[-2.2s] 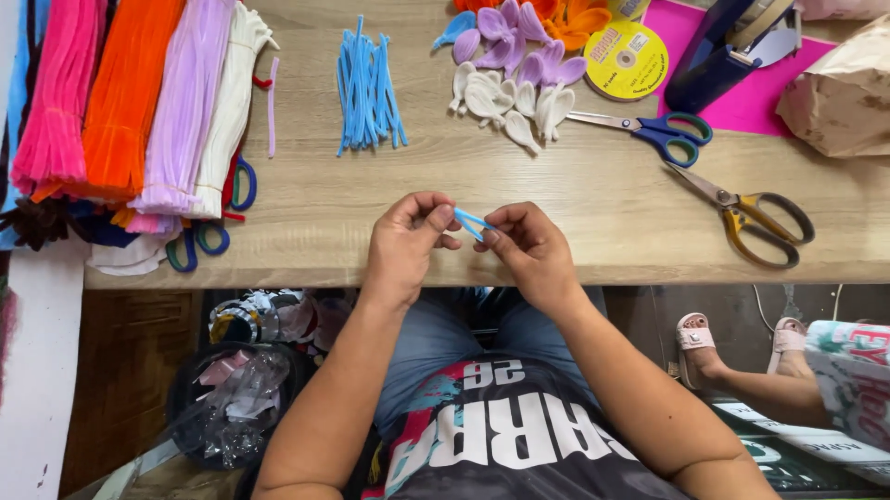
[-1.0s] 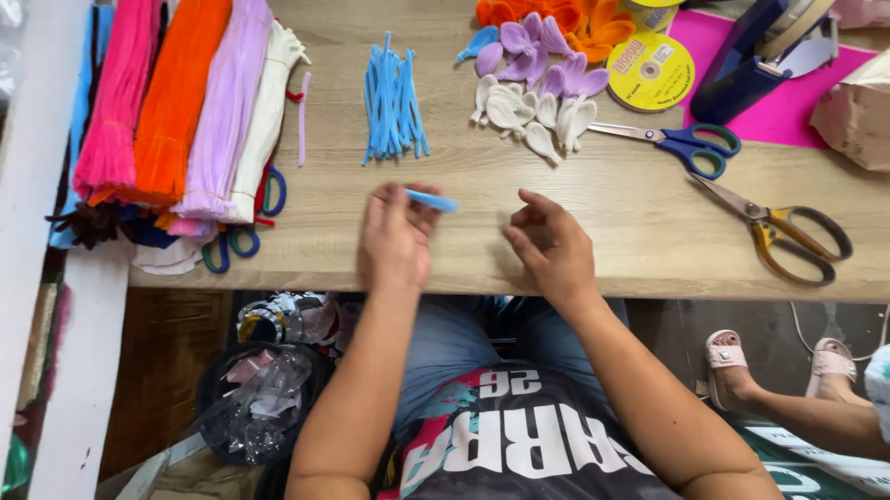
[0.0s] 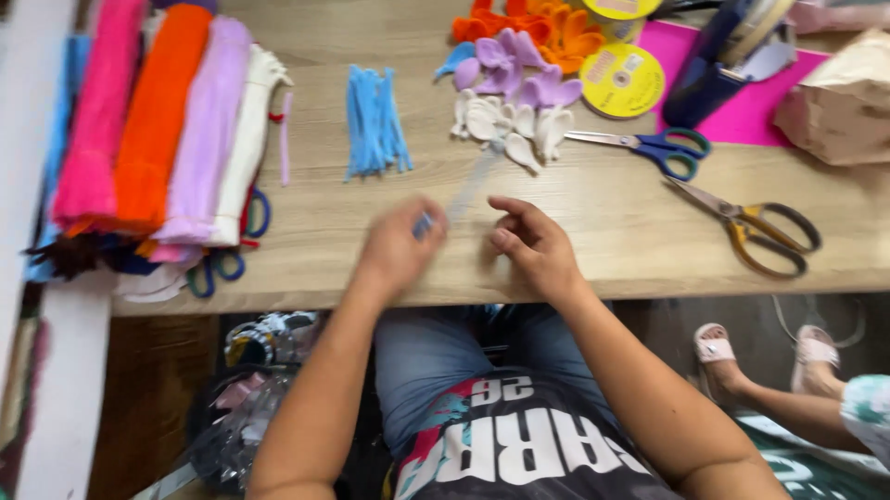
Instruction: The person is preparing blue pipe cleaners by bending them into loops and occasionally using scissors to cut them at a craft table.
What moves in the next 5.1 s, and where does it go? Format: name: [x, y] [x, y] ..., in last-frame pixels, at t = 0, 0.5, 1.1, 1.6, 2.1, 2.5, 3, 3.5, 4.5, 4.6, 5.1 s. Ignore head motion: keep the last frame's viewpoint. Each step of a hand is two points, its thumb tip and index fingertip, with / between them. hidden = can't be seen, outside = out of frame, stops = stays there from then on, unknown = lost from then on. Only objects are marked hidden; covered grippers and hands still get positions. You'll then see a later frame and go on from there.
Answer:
blue pipe cleaner: [421, 226] [431, 264] [436, 245] [446, 243] [427, 232] [423, 235] [423, 239] [357, 215] [320, 166] [326, 172] [437, 255]
blue pipe cleaner: [470, 187] [493, 239] [481, 257] [483, 269] [475, 233] [472, 232] [466, 226] [358, 218] [326, 168] [329, 173] [441, 258]
blue pipe cleaner: hidden hidden hidden hidden hidden hidden hidden hidden [334, 93] [358, 84] [501, 221]
left hand: [442, 225]/[440, 218] [450, 265]/[453, 254] [473, 238]/[471, 226] [479, 238]/[476, 231] [452, 218]/[450, 216] [441, 215]/[440, 216] [438, 219]/[438, 221] [335, 160]/[332, 161] [333, 159]/[333, 153] [339, 161]/[339, 155] [451, 251]/[452, 241]
right hand: [493, 233]/[494, 201] [532, 214]/[536, 207] [483, 247]/[485, 236] [486, 251]/[485, 250] [490, 246]/[483, 235] [485, 251]/[492, 224] [487, 236]/[487, 226] [503, 231]/[506, 214] [506, 233]/[503, 223] [507, 230]/[503, 220] [541, 204]/[525, 198]

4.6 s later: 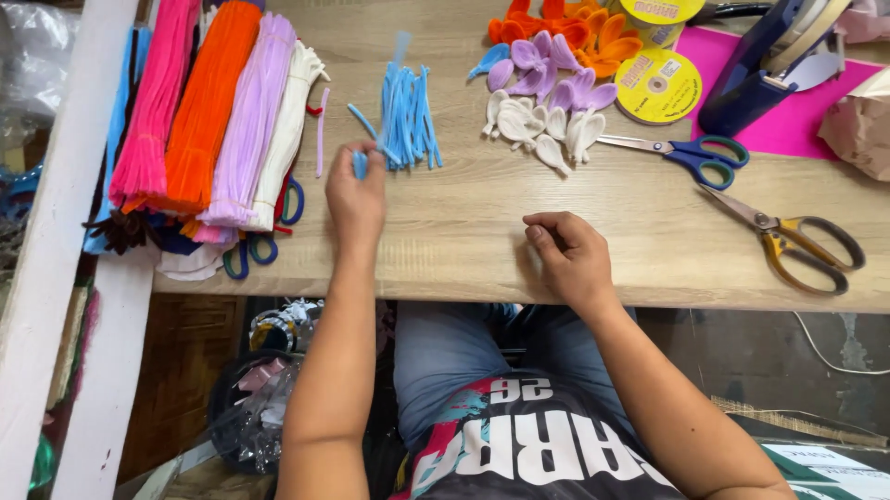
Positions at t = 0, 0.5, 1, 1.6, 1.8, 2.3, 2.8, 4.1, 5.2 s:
blue pipe cleaner: [359, 164] [461, 250] [435, 230] [464, 237] [467, 239] [456, 222] [446, 219] hidden [481, 236]
blue pipe cleaner: [362, 165] [465, 253] [441, 231] [470, 240] [473, 242] [460, 224] [450, 221] hidden [485, 237]
blue pipe cleaner: [395, 81] [527, 220] [504, 244] [507, 266] [506, 267] [500, 236] [498, 226] [520, 227] [531, 222]
pile of short blue pipe cleaners: [409, 117] [409, 117] [409, 117] [409, 117] [409, 117] [409, 117] [409, 117] [409, 101] [358, 118]
left hand: [371, 154]/[372, 148] [475, 247]/[477, 237] [466, 225]/[463, 217] [500, 236]/[497, 227] [508, 237]/[505, 230] [480, 216]/[484, 216] [467, 212]/[467, 211] [439, 125]/[386, 108] [512, 232]/[508, 229]
right hand: [532, 229]/[529, 219] [568, 205]/[552, 198] [544, 222]/[532, 214] [511, 247]/[512, 220] [512, 248]/[511, 222] [507, 256]/[510, 225] [511, 245]/[521, 228] [543, 234]/[544, 222] [537, 223]/[539, 209]

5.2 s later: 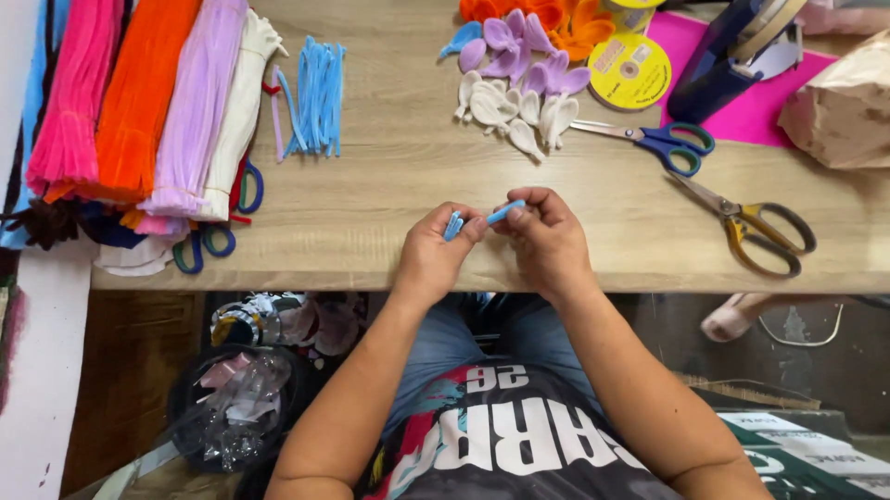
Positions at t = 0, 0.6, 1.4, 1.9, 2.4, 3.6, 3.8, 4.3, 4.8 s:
blue pipe cleaner: [453, 225] [459, 240] [433, 218] [458, 204] [459, 194] [456, 215] [464, 221] [474, 233] [475, 245]
blue pipe cleaner: [505, 211] [502, 234] [473, 225] hidden hidden [506, 223] [506, 225] [518, 233] [516, 233]
left hand: [485, 221]/[481, 218] [461, 209]/[469, 204] [465, 196]/[462, 193] [441, 165]/[432, 159] [471, 207]/[475, 203] [469, 228]/[469, 219] [476, 233]/[471, 224] [486, 243]/[487, 241] [490, 264]/[485, 259]
right hand: [511, 212]/[513, 197] [509, 221]/[509, 206] [485, 235]/[483, 218] [486, 250]/[489, 260] [485, 245]/[484, 264] [523, 220]/[523, 204] [519, 222]/[524, 209] [529, 227]/[536, 218] [520, 228]/[520, 213]

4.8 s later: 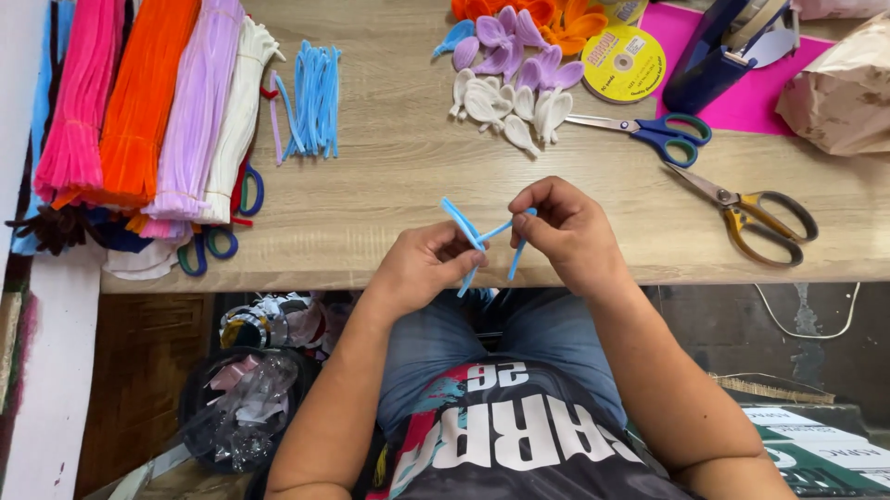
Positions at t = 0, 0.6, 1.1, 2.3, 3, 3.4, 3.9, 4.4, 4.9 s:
blue pipe cleaner: [471, 239] [482, 235] [479, 231] [474, 224] [465, 238] [471, 246] [481, 211] [482, 216] [505, 247]
left hand: [486, 258]/[481, 252] [487, 253]/[482, 249] [491, 244]/[487, 240] [482, 228]/[482, 210] [465, 232]/[468, 230] [471, 243]/[474, 238] [495, 230]/[497, 236] [490, 236]/[491, 228] [503, 258]/[501, 261]
right hand: [515, 220]/[515, 206] [492, 219]/[510, 196] [493, 233]/[481, 221] [493, 243]/[484, 258] [501, 262]/[489, 294] [504, 272]/[498, 307] [497, 245]/[482, 271] [487, 253]/[485, 273] [498, 247]/[507, 247]

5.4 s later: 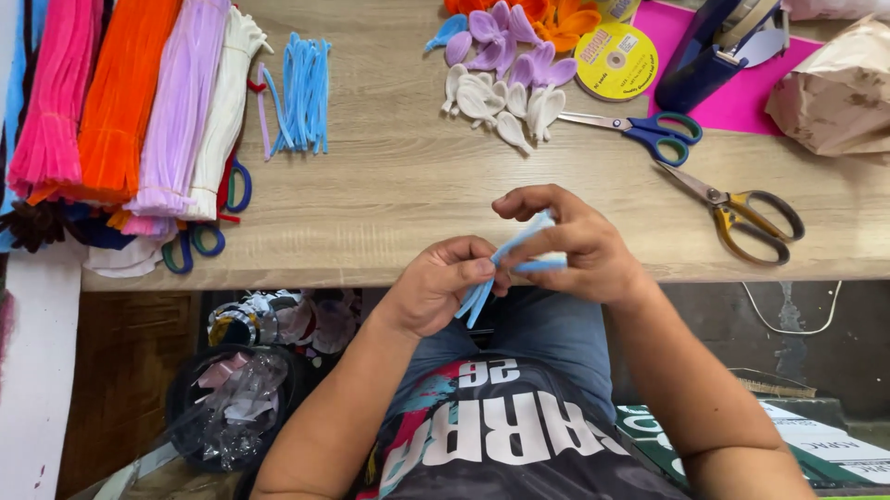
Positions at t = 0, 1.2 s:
right hand: [511, 270]/[506, 259] [509, 250]/[501, 240]

